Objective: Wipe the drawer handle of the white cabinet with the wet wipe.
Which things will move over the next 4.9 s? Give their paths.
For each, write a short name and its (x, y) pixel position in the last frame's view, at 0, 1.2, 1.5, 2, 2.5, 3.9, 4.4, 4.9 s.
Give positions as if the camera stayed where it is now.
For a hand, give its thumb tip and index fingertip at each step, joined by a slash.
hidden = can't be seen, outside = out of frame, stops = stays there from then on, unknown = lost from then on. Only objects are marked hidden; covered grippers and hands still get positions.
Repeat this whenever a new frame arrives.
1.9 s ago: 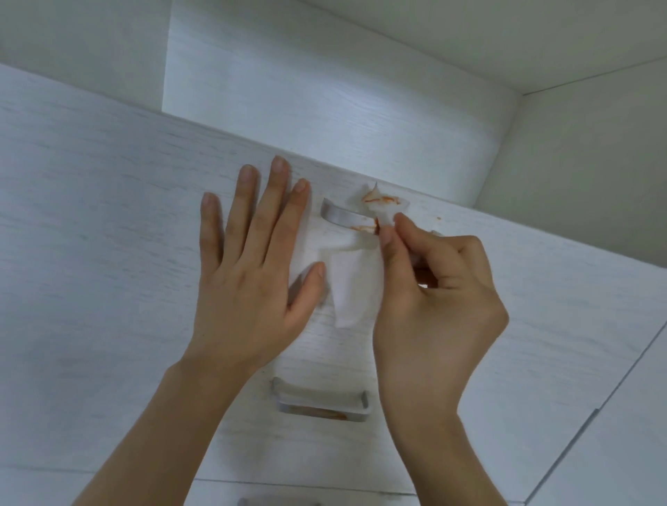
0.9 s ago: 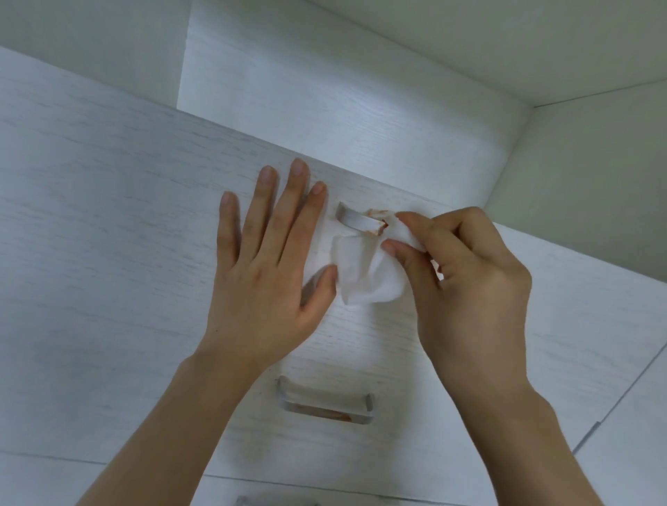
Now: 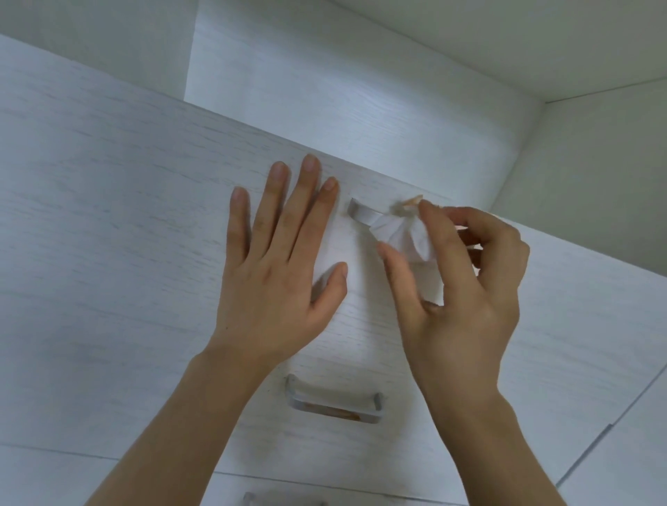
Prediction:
white wet wipe: (404, 232) (383, 228) (386, 232) (407, 212) (450, 234) (396, 429) (381, 408) (372, 430)
left hand: (338, 251)/(318, 169) (338, 250)/(320, 171) (336, 249)/(317, 171) (338, 248)/(319, 170) (335, 250)/(316, 170) (272, 375)/(263, 323) (273, 373)/(262, 324) (273, 391)/(266, 342)
right hand: (407, 233)/(428, 203) (410, 220)/(407, 203) (407, 219)/(404, 196) (374, 217)/(376, 196) (442, 237)/(444, 214) (403, 420)/(405, 413) (390, 416)/(389, 394) (362, 432)/(382, 410)

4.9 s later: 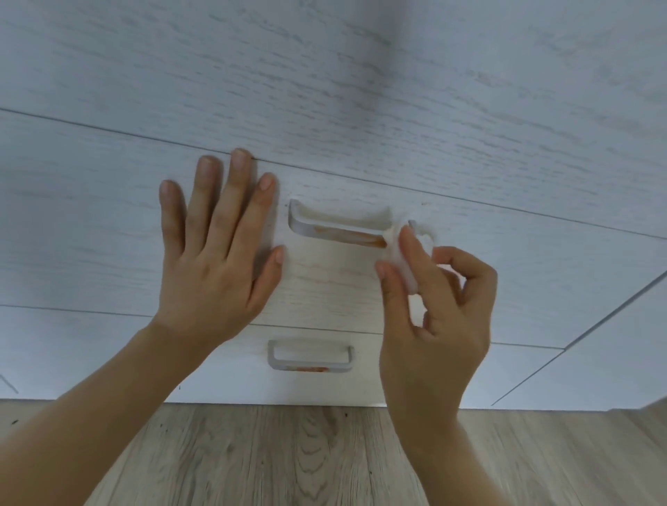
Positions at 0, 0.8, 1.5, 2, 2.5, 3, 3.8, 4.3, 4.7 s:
white wet wipe: (404, 256) (386, 248) (375, 240) (365, 236) (367, 237) (321, 231) (326, 231) (310, 226) (328, 225)
right hand: (392, 261)/(418, 230) (384, 241)/(397, 222) (362, 243)/(389, 218) (360, 240)/(385, 218) (362, 236)/(387, 213) (323, 236)/(350, 207) (316, 235)/(346, 209) (304, 228)/(324, 207) (324, 228)/(347, 204)

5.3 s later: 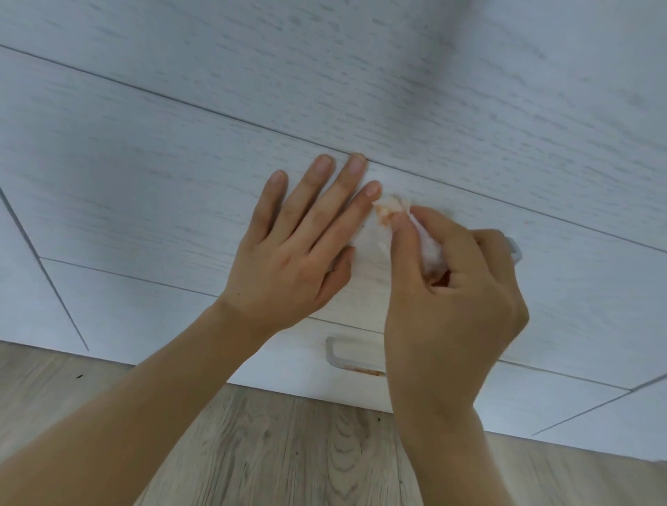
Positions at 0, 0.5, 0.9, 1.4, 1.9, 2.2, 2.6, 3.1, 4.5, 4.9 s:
white wet wipe: (417, 235) (442, 252) (518, 267) (497, 294) (421, 378) (413, 375) (405, 381) (382, 377) (376, 382) (374, 381)
left hand: (348, 233)/(364, 167) (347, 232)/(365, 167) (348, 233)/(360, 168) (345, 246)/(353, 185) (305, 345)/(317, 302) (311, 338)/(319, 301) (310, 351)/(317, 316) (308, 352)/(317, 321) (301, 348)/(317, 318) (302, 348)/(316, 319)
right hand: (401, 219)/(414, 210) (415, 233)/(429, 231) (546, 246)/(538, 247) (507, 280)/(512, 269) (429, 365)/(431, 356) (414, 370)/(416, 358) (399, 382)/(405, 368) (375, 376)/(387, 370) stops

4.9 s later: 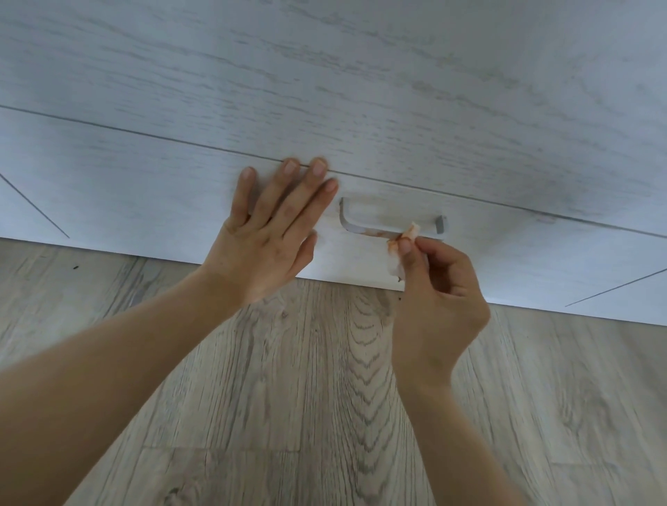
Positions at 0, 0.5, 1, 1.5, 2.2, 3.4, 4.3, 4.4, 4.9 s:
white wet wipe: (401, 246) (384, 241) (363, 241) (340, 242) (318, 228) (368, 210) (457, 233) (454, 233) (440, 242)
left hand: (311, 220)/(325, 172) (310, 220)/(325, 173) (309, 221)/(326, 174) (299, 223)/(321, 177) (286, 218)/(314, 178) (291, 220)/(311, 178) (289, 218)/(307, 174) stops
right hand: (409, 240)/(416, 237) (391, 236)/(395, 235) (375, 234)/(379, 232) (350, 235)/(352, 234) (329, 221)/(332, 222) (365, 222)/(382, 207) (455, 224)/(459, 229) (455, 226)/(451, 231) (429, 236)/(438, 237)

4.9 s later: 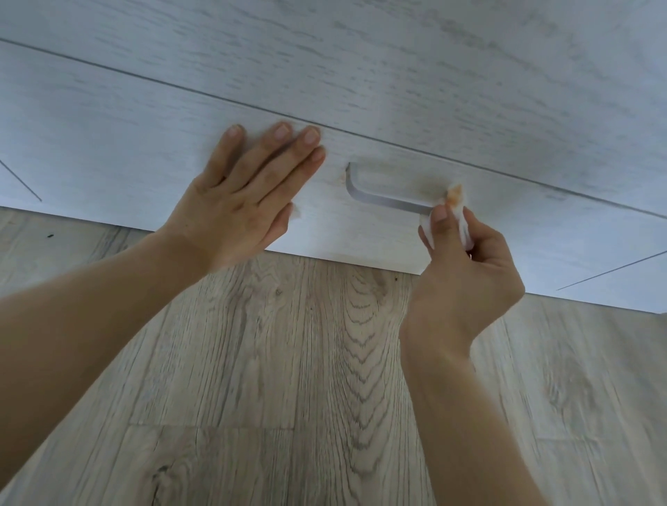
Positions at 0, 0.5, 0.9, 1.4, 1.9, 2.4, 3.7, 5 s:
white wet wipe: (450, 214) (384, 203) (328, 172) (347, 85) hidden hidden hidden hidden
left hand: (288, 186)/(312, 136) (285, 183)/(313, 133) (239, 168)/(276, 120) (106, 151)/(150, 31) unknown
right hand: (440, 208)/(449, 208) (371, 201)/(378, 203) (311, 172)/(327, 168) (317, 64)/(328, 46) unknown

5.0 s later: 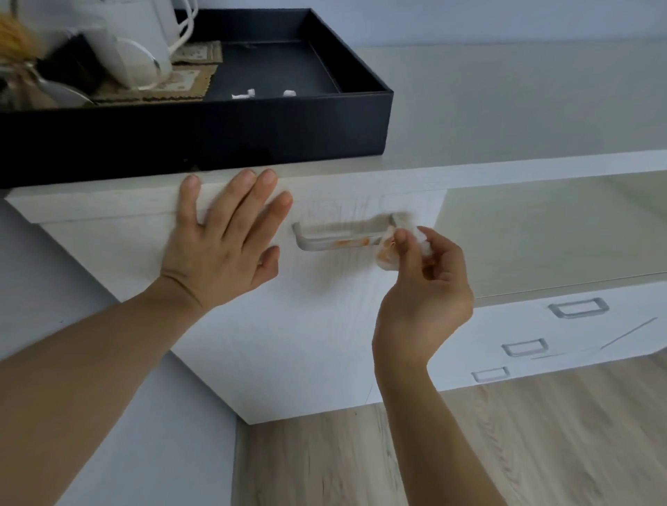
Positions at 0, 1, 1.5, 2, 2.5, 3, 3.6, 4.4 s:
white wet wipe: (401, 247) (405, 230) (409, 229) (414, 247) (402, 258) (409, 250) (397, 248) (381, 250)
right hand: (410, 230)/(416, 227) (396, 225)/(407, 211) (412, 228)/(406, 216) (397, 233)/(404, 237) (387, 242)/(392, 240) (402, 238)/(397, 236) (399, 239)/(391, 236) (379, 242)/(378, 241)

